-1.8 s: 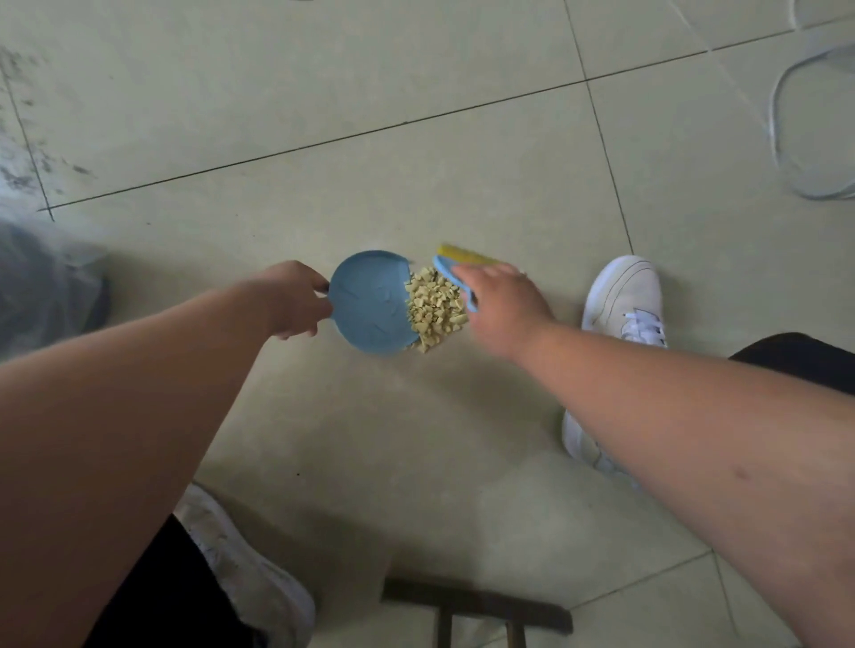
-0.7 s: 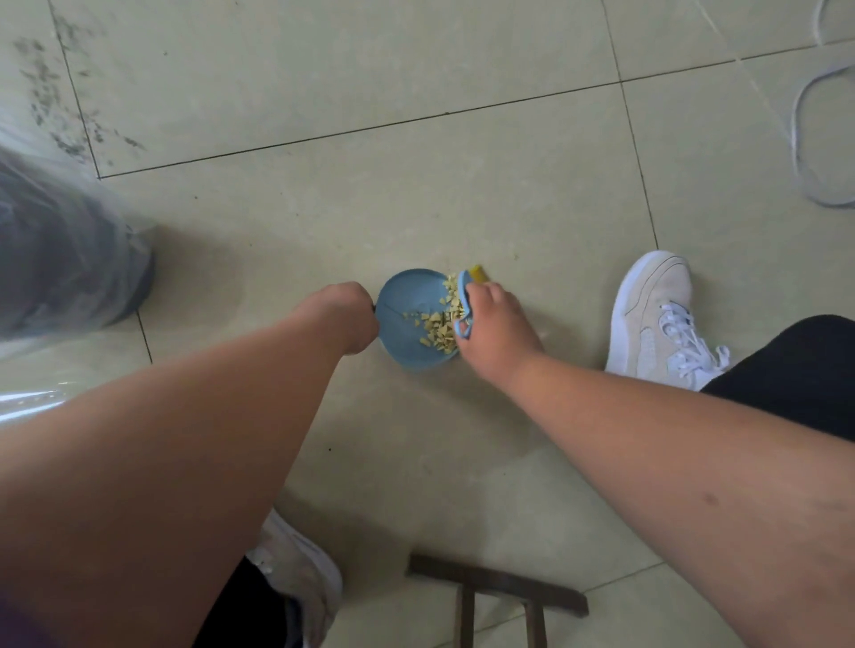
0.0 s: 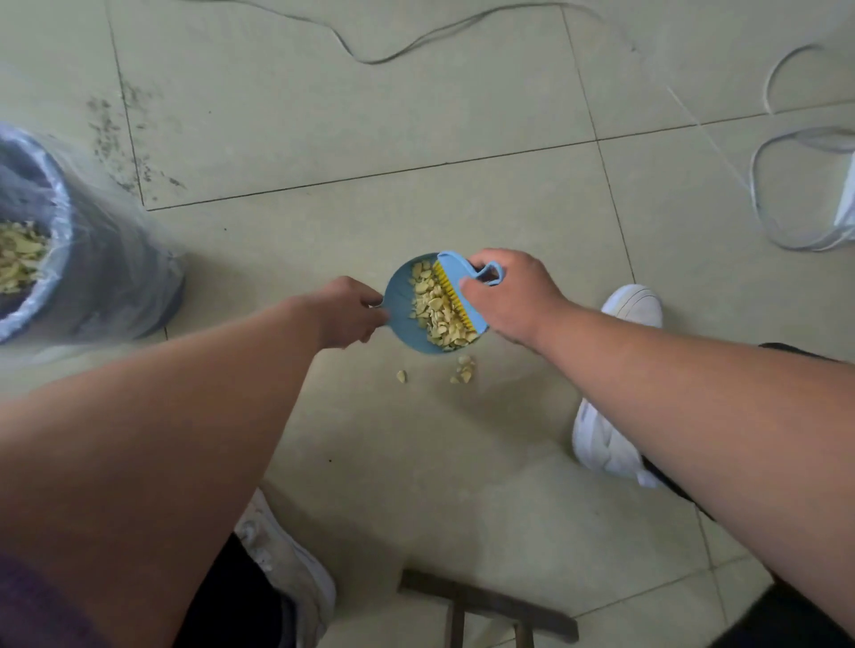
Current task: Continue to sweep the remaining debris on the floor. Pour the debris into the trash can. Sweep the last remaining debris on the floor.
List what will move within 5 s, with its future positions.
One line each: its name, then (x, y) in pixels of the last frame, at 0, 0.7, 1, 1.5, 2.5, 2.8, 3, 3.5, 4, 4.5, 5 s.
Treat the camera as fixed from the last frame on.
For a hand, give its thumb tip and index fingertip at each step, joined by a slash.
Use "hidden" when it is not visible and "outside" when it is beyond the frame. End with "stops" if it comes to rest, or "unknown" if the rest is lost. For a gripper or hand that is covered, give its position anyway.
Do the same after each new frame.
blue dustpan: (430, 303) (97, 144) outside outside (205, 67) (364, 229) (362, 305) (340, 357) (351, 365) (368, 361) (359, 372)
blue hand brush with yellow bristles: (460, 293) (197, 50) outside outside (323, 55) (467, 193) (489, 241) (438, 272) (467, 289) (421, 343) (459, 347)
pile of pale yellow debris: (437, 309) (221, 163) outside (20, 255) stops
small scatter of pale yellow crumbs: (464, 370) (464, 370) (464, 370) (464, 370) (464, 370) (464, 370) (464, 370) (464, 370) (464, 370) (427, 364) (421, 363)
left hand: (379, 318)/(367, 335) outside outside outside (122, 112)/(144, 168) (306, 256)/(289, 282) (313, 319)/(291, 339) (300, 361)/(279, 382) (289, 377)/(288, 386) (307, 363)/(304, 371) (302, 371)/(301, 375)
right hand: (470, 281)/(471, 287) outside/(216, 6) outside outside outside (483, 165)/(476, 165) (500, 219)/(497, 230) (442, 267)/(442, 268) (476, 292)/(475, 295) (440, 352)/(429, 338) (458, 372)/(459, 348)

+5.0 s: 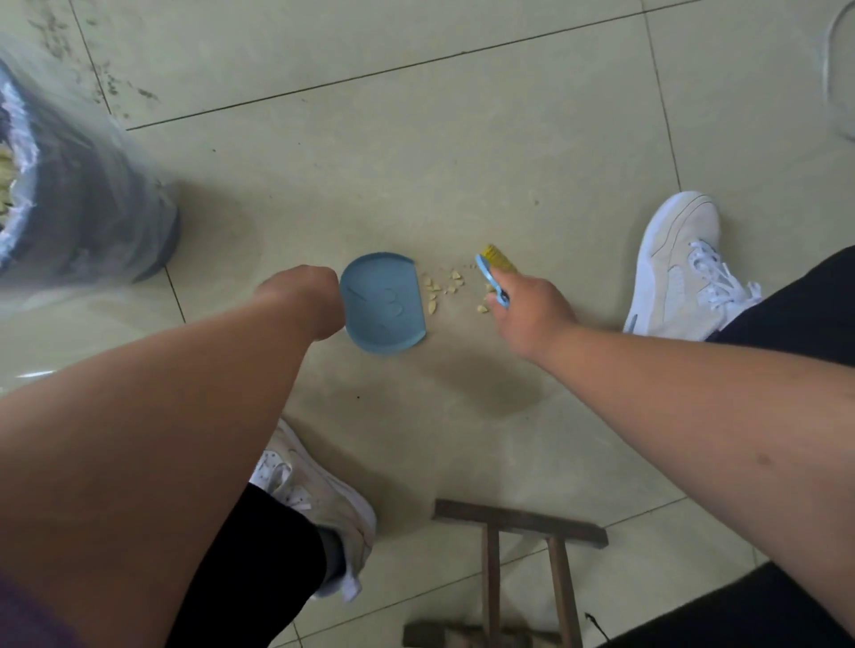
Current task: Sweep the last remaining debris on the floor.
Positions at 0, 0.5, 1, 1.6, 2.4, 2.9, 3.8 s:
blue dustpan: (383, 303) (405, 303) (370, 306) (382, 306) (343, 308) (317, 302) (333, 315)
blue hand brush with yellow bristles: (492, 270) (435, 267) (511, 240) (396, 290) (343, 314) (482, 296) (333, 300)
small scatter of pale yellow crumbs: (450, 290) (422, 310) (384, 316) (386, 312) (355, 314) (335, 316) (318, 312)
left hand: (323, 305)/(322, 310) (346, 318)/(342, 333) (305, 317)/(303, 327) (325, 331)/(323, 340) (286, 333)/(287, 343) (260, 314)/(252, 337) (289, 325)/(276, 344)
right hand: (492, 297)/(490, 271) (436, 280)/(432, 285) (517, 254)/(522, 263) (403, 307)/(406, 300) (364, 335)/(351, 310) (482, 313)/(485, 300) (328, 323)/(343, 291)

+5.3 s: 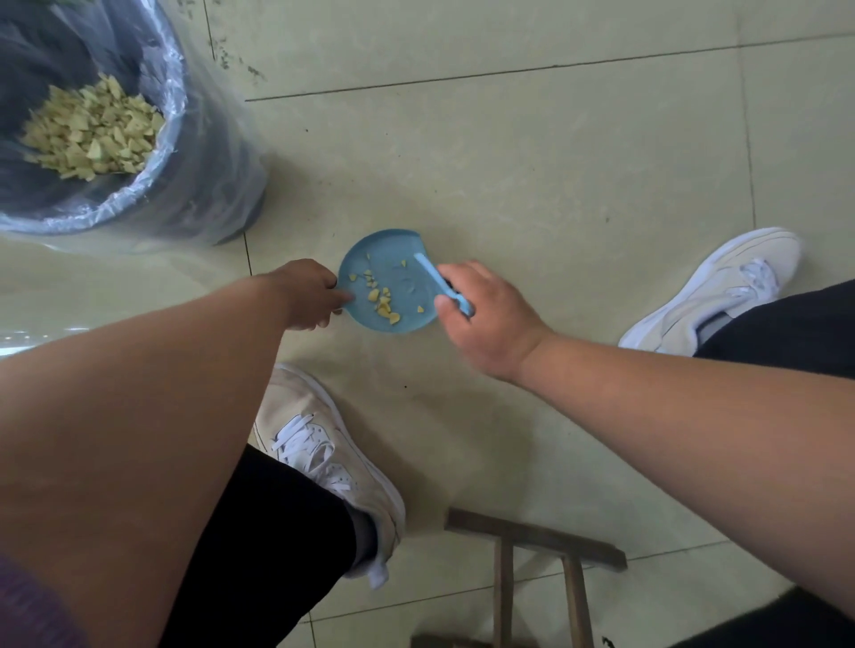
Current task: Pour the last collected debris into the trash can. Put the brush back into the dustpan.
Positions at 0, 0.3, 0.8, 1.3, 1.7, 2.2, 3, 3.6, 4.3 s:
blue dustpan: (389, 281) (407, 209) outside outside outside outside outside (506, 135) (567, 194)
blue hand brush with yellow bristles: (440, 281) (502, 167) outside outside outside outside outside (601, 82) (557, 201)
small scatter of pale yellow crumbs: (382, 301) (400, 237) outside hidden hidden hidden hidden hidden hidden
left hand: (345, 295)/(331, 318) (350, 231)/(332, 263) outside outside outside outside outside (425, 175)/(435, 186) (526, 215)/(527, 239)
right hand: (445, 298)/(443, 292) (524, 153)/(512, 149) outside outside outside outside outside (633, 51)/(617, 58) (538, 245)/(550, 235)

